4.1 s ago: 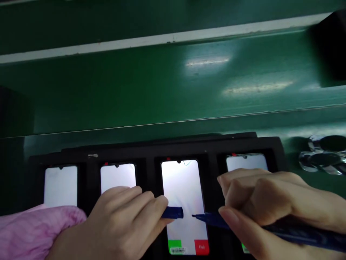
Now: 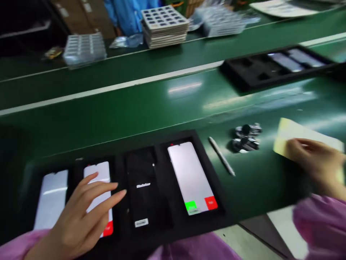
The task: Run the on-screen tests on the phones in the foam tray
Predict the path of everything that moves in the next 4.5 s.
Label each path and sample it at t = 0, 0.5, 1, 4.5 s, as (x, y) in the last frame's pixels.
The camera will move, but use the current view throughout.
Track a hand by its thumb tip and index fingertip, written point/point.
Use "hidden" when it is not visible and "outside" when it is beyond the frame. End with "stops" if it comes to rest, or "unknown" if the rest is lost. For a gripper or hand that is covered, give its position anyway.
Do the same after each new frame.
white pen: (222, 156) (222, 156) hidden (172, 226)
small white sticker: hidden (147, 210) (148, 209) (176, 186)
left hand: (97, 207)/(116, 198) (104, 218)/(122, 211) (130, 247)/(144, 221) outside/(137, 227)
right hand: (288, 144)/(290, 143) (144, 229)/(147, 239) (213, 153)/(207, 143) (146, 204)/(150, 221)

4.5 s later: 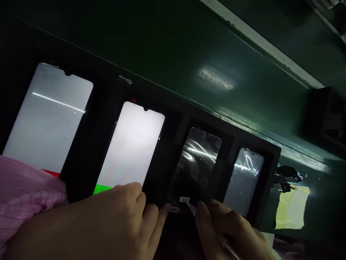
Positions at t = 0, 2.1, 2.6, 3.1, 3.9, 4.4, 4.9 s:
white pen: (222, 240) (313, 216) hidden hidden hidden hidden hidden
clear screen film: hidden hidden hidden hidden (198, 165) (204, 160) (212, 154)
right hand: (198, 200)/(216, 236) (342, 248)/(281, 187) outside/(342, 214) (329, 230)/(303, 216) (228, 129)/(214, 129) (234, 158)/(222, 153) (210, 203)/(193, 190)

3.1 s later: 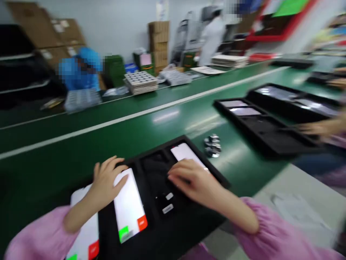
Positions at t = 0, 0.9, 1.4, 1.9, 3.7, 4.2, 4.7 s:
clear screen film: hidden (123, 201) (120, 197) (116, 193) (124, 197) stops
clear screen film: hidden hidden hidden (78, 215) (87, 259) outside (84, 227)
left hand: (121, 178)/(124, 174) (112, 180)/(114, 185) unknown
right hand: (170, 179)/(169, 180) (130, 172)/(130, 175) (137, 182)/(133, 184) (130, 215)/(134, 217) unknown

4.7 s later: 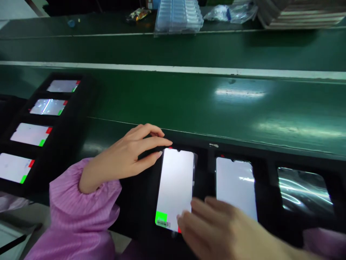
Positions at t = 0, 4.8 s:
right hand: (191, 221)/(192, 231) (236, 156)/(244, 145)

